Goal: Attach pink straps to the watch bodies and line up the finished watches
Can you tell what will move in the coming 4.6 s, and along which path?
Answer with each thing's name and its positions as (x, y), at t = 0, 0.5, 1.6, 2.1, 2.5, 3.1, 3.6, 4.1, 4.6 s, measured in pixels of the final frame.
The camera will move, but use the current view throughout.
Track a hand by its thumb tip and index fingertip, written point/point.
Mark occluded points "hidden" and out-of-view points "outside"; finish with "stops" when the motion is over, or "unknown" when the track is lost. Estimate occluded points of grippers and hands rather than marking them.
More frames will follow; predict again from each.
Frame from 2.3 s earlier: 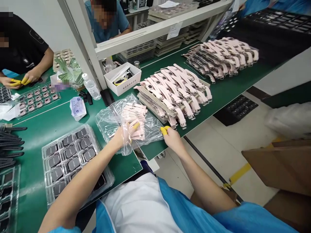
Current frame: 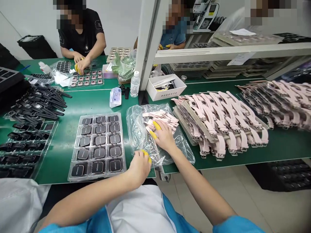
rose-gold watch body: (113, 118) (113, 118) (123, 120) (127, 124) (128, 125) (127, 128) (123, 120) (105, 110) (120, 117)
pink strap with holes: hidden hidden (131, 128) (132, 130) (133, 131) (135, 134) (136, 133) (119, 125) (128, 135)
right hand: (152, 131)/(152, 123) (146, 116)/(145, 115) (131, 113)/(130, 124) (127, 127)/(129, 130) (129, 126)/(131, 128) (128, 127)/(133, 129) (127, 119)/(128, 127) (138, 111)/(140, 118) (181, 132)/(178, 129)

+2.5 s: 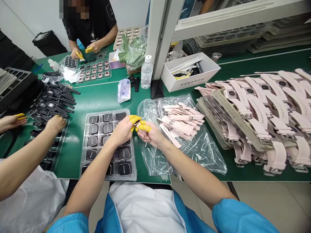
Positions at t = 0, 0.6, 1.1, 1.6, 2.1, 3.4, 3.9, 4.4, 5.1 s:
stack of trays with pink watches: (262, 118) (262, 118) (262, 118) (262, 118) (262, 118) outside outside outside outside
rose-gold watch body: (137, 123) (136, 126) (131, 119) (109, 108) (127, 115) (130, 117) stops
pink strap with holes: (142, 131) (145, 134) (146, 134) (124, 125) (135, 135) (134, 137) stops
left hand: (131, 126)/(142, 119) (136, 129)/(140, 125) (136, 121)/(134, 117) (119, 106)/(112, 105) (137, 118)/(132, 111) (137, 125)/(133, 117) stops
right hand: (137, 126)/(140, 128) (137, 127)/(143, 129) (135, 118)/(137, 126) (149, 108)/(151, 115) (206, 131)/(202, 127) (255, 145)/(265, 138) unknown

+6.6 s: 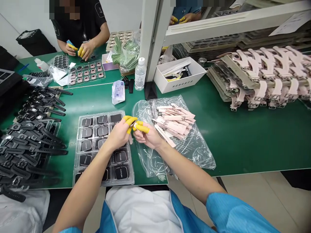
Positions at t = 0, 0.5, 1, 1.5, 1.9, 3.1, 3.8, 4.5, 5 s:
rose-gold watch body: (132, 124) (132, 128) (122, 122) (113, 117) stops
rose-gold watch body: (103, 119) (103, 119) (103, 119) hidden hidden (125, 121) (133, 125) stops
pink strap with holes: (131, 138) (132, 142) (119, 140) (91, 109) (101, 113) stops
pink strap with buckle: (137, 127) (138, 130) (131, 123) (126, 120) stops
pink strap with holes: hidden hidden hidden hidden hidden (140, 123) (137, 133) (140, 135) (140, 136)
left hand: (130, 127)/(138, 120) (132, 130)/(138, 124) (116, 124)/(124, 116) (102, 113)/(108, 114) (103, 115)/(103, 113) (129, 124)/(126, 118) (129, 128)/(139, 122) (132, 129)/(138, 122) (132, 129)/(138, 123)
right hand: (135, 126)/(136, 129) (133, 127)/(138, 130) (133, 127)/(134, 129) (130, 123)/(130, 119) (156, 113)/(155, 112) (144, 125)/(146, 120) (134, 130)/(135, 133) (137, 127)/(141, 130) (137, 126)/(140, 130)

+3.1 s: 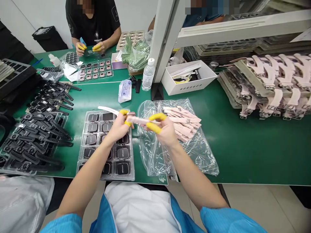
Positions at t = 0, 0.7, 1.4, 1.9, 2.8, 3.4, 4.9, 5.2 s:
rose-gold watch body: (130, 119) (138, 123) (138, 124) (137, 124) (133, 121) (138, 121) (139, 125) (132, 115)
pink strap with holes: (145, 122) (141, 131) (145, 133) (144, 134) (146, 138) (137, 135) (135, 141) (129, 138)
pink strap with buckle: hidden hidden hidden hidden hidden (143, 127) (143, 128) (141, 120)
left hand: (133, 122)/(131, 116) (133, 126)/(144, 120) (137, 127)/(143, 121) (137, 127)/(143, 122) (138, 123)/(136, 121) (133, 125)/(140, 117) (138, 127)/(144, 122) (131, 120)/(136, 109)
right hand: (149, 123)/(151, 119) (139, 128)/(139, 131) (141, 125)/(145, 128) (142, 124)/(144, 129) (140, 124)/(139, 131) (140, 126)/(141, 128) (140, 125)/(143, 129) (142, 124)/(142, 126)

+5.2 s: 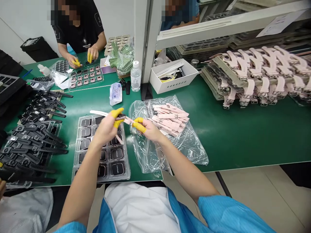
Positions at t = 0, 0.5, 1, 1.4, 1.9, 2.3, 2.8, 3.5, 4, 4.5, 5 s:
rose-gold watch body: (120, 117) (102, 119) (99, 120) stops
rose-gold watch body: (86, 122) hidden hidden hidden (85, 123) (124, 122) (128, 124) (127, 127) (117, 123) (125, 125) (126, 126)
pink strap with holes: (119, 138) (97, 124) (82, 114) (85, 117) stops
pink strap with buckle: (129, 121) (113, 125) (110, 122) stops
pink strap with holes: hidden hidden hidden (168, 104) (135, 127) (132, 133) (132, 132) (132, 137) (126, 132) (124, 140) (125, 141)
left hand: (121, 122)/(125, 111) (91, 121)/(95, 121) (91, 116)/(90, 116) (85, 127)/(87, 123) (84, 124)/(85, 123) (125, 124)/(128, 117) (125, 128)/(135, 120) (129, 130)/(134, 126) (122, 120)/(122, 118) (127, 127)/(132, 120) (127, 129)/(135, 121)
right hand: (132, 125)/(133, 127) (152, 117)/(154, 112) unknown

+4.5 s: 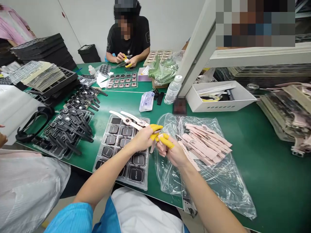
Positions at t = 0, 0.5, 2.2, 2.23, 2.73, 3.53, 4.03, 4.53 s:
rose-gold watch body: (156, 132) (157, 133) (117, 118) stops
rose-gold watch body: (141, 132) (141, 132) (141, 132) (141, 132) (141, 132) (140, 129) (151, 128) (155, 134)
pink strap with holes: (153, 147) (153, 149) hidden hidden hidden (108, 117) stops
pink strap with buckle: (161, 137) (163, 139) (125, 123) stops
pink strap with holes: hidden hidden hidden hidden hidden (192, 129) (163, 143) (161, 146)
left hand: (156, 135)/(163, 130) (156, 137)/(166, 132) (106, 118)/(111, 117) (105, 119)/(110, 118) (110, 115)/(109, 114) (141, 133)/(139, 133) (150, 131)/(153, 127) (151, 138)/(164, 133)
right hand: (160, 136)/(161, 142) (162, 136)/(163, 141) (198, 126)/(202, 119) (196, 126)/(200, 119) (191, 128)/(188, 125) (195, 124)/(190, 125) (161, 136)/(159, 139) (159, 138)/(158, 142)

